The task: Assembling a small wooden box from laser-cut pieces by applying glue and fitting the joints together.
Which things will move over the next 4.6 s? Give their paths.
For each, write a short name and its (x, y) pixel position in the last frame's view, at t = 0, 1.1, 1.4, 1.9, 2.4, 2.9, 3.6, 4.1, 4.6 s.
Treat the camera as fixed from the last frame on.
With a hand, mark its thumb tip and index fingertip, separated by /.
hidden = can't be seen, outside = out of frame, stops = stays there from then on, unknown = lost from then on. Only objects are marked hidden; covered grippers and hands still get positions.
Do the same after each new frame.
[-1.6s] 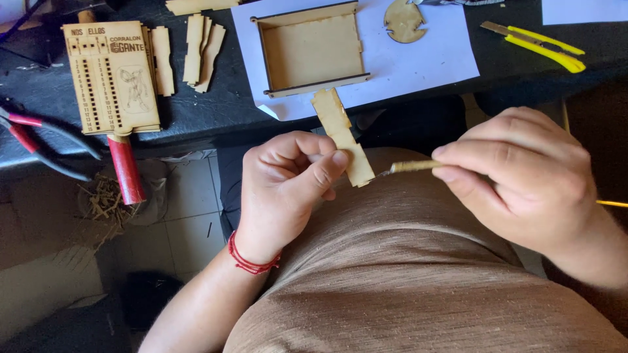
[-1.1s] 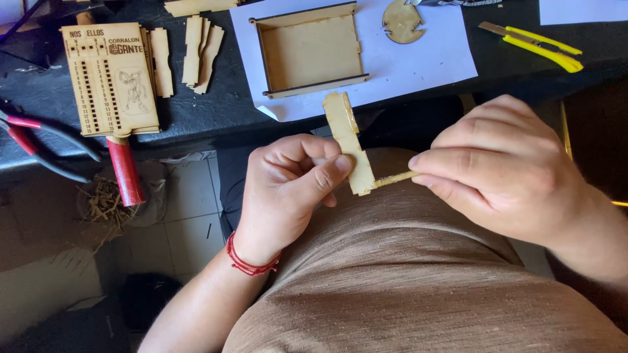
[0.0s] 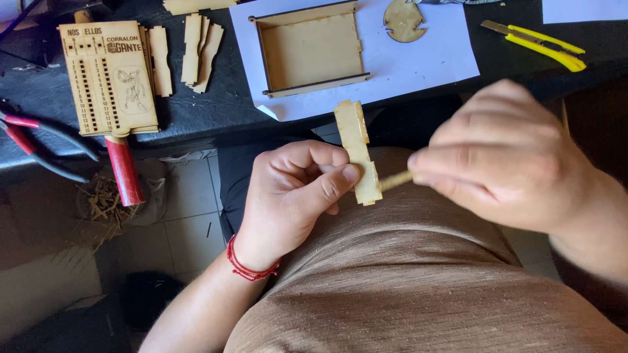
small notched wooden side piece: (357, 152) (358, 151) (358, 150) (325, 79) (395, 7) (407, 37) (374, 30) (366, 34) (362, 32)
thin wooden glue stick: (404, 177) (407, 183) (421, 118) (438, 25) (440, 34) stops
left hand: (356, 171)/(350, 176) (355, 170)/(355, 172) (355, 169)/(358, 168) (316, 106)/(320, 106) (352, 10)/(356, 14) outside/(383, 18) (313, 96)/(276, 36) (302, 90)/(281, 45) (301, 86)/(279, 45)
right hand: (407, 175)/(414, 165) (409, 179)/(412, 168) (435, 111)/(434, 106) (450, 26)/(443, 13) outside (408, 31)/(416, 45) (389, 41)/(397, 59) (383, 45)/(393, 58) (378, 45)/(389, 57)

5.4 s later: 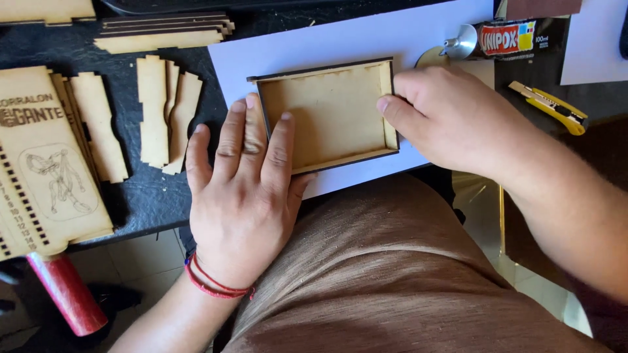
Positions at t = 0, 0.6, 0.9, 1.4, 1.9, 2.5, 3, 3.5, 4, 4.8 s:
open wooden box: (327, 116) (329, 118) (330, 120) (333, 118) (333, 119) (334, 121) (328, 121) (321, 113) (318, 114) (319, 132)
left hand: (312, 169)/(284, 118) (314, 170)/(286, 117) (313, 171)/(287, 120) (317, 168)/(286, 117) (315, 170)/(285, 117) (297, 173)/(288, 151) (287, 181)/(292, 183) (286, 177)/(291, 190) (284, 178)/(292, 188) (293, 188)/(282, 150)
right hand: (381, 102)/(425, 124) (380, 108)/(415, 150) (378, 111)/(422, 151) (390, 85)/(418, 123) (391, 87)/(416, 122) (357, 105)/(377, 85) (278, 76)/(285, 91) (282, 74)/(287, 87) (281, 70)/(299, 84) (267, 68)/(281, 76)

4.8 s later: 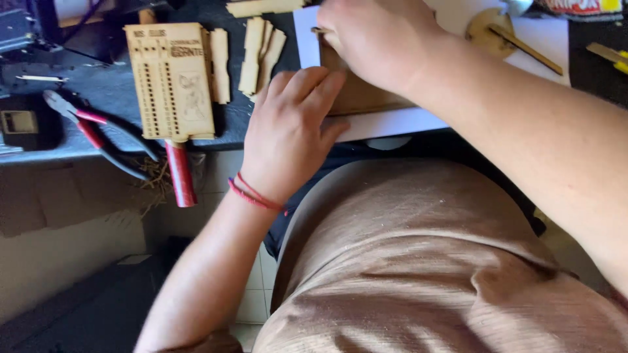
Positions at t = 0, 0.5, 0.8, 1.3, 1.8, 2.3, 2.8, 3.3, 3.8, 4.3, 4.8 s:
open wooden box: (373, 83) (373, 62) stops
engraved wooden scoreboard lid: (170, 81) (170, 81) (170, 81) (170, 81) (170, 79) (132, 68) (384, 59) (391, 68) stops
left hand: (344, 124)/(336, 79) (320, 126)/(296, 94) (290, 143)/(285, 146) (217, 116)/(234, 138) (206, 112)/(125, 77) (171, 111)/(89, 62) (390, 174)/(300, 60) (331, 120)/(306, 88) (324, 106)/(309, 88) (323, 107)/(311, 86) (323, 105)/(296, 39)
right hand: (339, 33)/(349, 40) (358, 62)/(356, 28) (427, 135)/(420, 128) (461, 158)/(452, 161) (459, 188)/(456, 179) (464, 201)/(467, 196) (453, 124)/(436, 97) (448, 51)/(428, 58) (444, 48)/(424, 56) stops

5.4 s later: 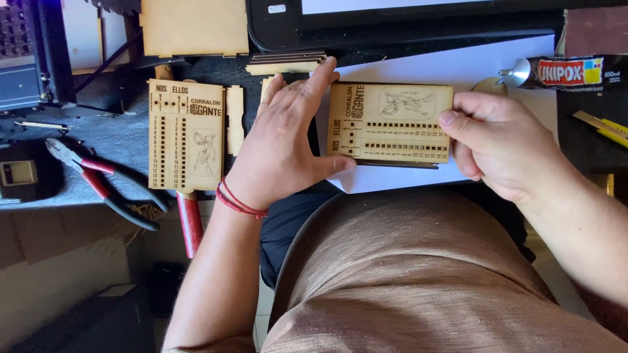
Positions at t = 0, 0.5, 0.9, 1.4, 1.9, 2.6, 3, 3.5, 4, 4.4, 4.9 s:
open wooden box: (392, 162) (383, 161) (383, 162) (385, 160) (387, 160) (385, 124) (392, 123) (397, 120) (400, 120) (395, 123) (407, 115)
engraved wooden scoreboard lid: (391, 123) (390, 120) (391, 121) (390, 120) (389, 121) (389, 122) (391, 119) (394, 118) (394, 119) (396, 120) (402, 110)
left hand: (351, 167)/(329, 61) (357, 191)/(334, 81) (348, 176)/(332, 82) (349, 169)/(335, 77) (351, 168)/(336, 71) (349, 167)/(338, 76) (356, 171)/(352, 63) (384, 168)/(373, 70) (387, 168)/(375, 72) (391, 169)/(377, 74) (393, 173)/(373, 70)
right hand: (445, 120)/(425, 110) (442, 115)/(431, 113) (440, 116)/(433, 112) (439, 115)/(429, 115) (438, 118)/(430, 117) (440, 117)/(433, 117) (474, 124)/(465, 93) (449, 141)/(428, 134) (443, 136)/(435, 127) (446, 133)/(433, 110) (472, 131)/(471, 76)

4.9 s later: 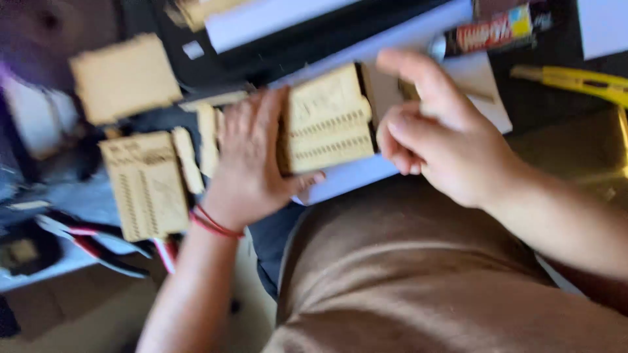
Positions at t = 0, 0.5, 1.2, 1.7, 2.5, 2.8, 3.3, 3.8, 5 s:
small notched wooden side piece: hidden (374, 76) (396, 80) hidden hidden (419, 41) (434, 79) (369, 105) hidden
open wooden box: (326, 123) (349, 114) (366, 141) (375, 127) (384, 145) (397, 157) (405, 186) (358, 116) (345, 115)
engraved wooden scoreboard lid: (322, 119) (326, 112) (349, 141) (343, 117) (354, 132) (366, 143) (374, 173) (331, 122) (352, 164)
left hand: (331, 180)/(284, 89) (349, 198)/(314, 93) (367, 218)/(341, 117) (365, 210)/(367, 109) (383, 217)/(376, 121) (393, 251)/(379, 137) (407, 276)/(389, 153) (378, 173)/(313, 82) (292, 113)/(315, 66)
right hand: (389, 123)/(376, 70) (432, 103)/(411, 97) (396, 192)/(398, 155) (379, 175)/(375, 105) (407, 161)/(405, 110) (413, 198)/(428, 142) (434, 229)/(449, 184) (383, 172)/(398, 132) (386, 109)/(398, 128)

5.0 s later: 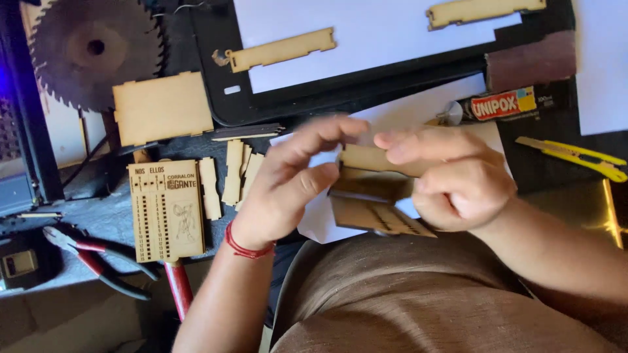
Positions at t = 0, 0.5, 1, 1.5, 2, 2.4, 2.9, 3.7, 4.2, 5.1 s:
open wooden box: (378, 172) (370, 173) (358, 171) (349, 168) (383, 154) (393, 156) (416, 146) (419, 146) (395, 184) (392, 236)
engraved wooden scoreboard lid: (381, 217) (370, 216) (360, 227) (365, 223) (399, 212) (412, 217) (427, 216) (423, 216) (346, 241) (344, 234)
left hand: (336, 169)/(358, 129) (339, 205)/(349, 160) (354, 199)/(340, 154) (337, 194)/(342, 154) (340, 193)/(332, 145) (383, 193)/(371, 146) (399, 150)/(424, 134) (418, 156)/(410, 139) (343, 143)/(347, 136) (406, 320)/(347, 190)
right hand: (416, 172)/(426, 192) (388, 210)/(368, 160) (355, 139)/(367, 145) (352, 132)/(334, 128) (459, 128)/(424, 114) (410, 163)/(415, 118) (400, 155)/(418, 115) (425, 160)/(413, 103) (397, 293)/(503, 202) (363, 295)/(443, 203)

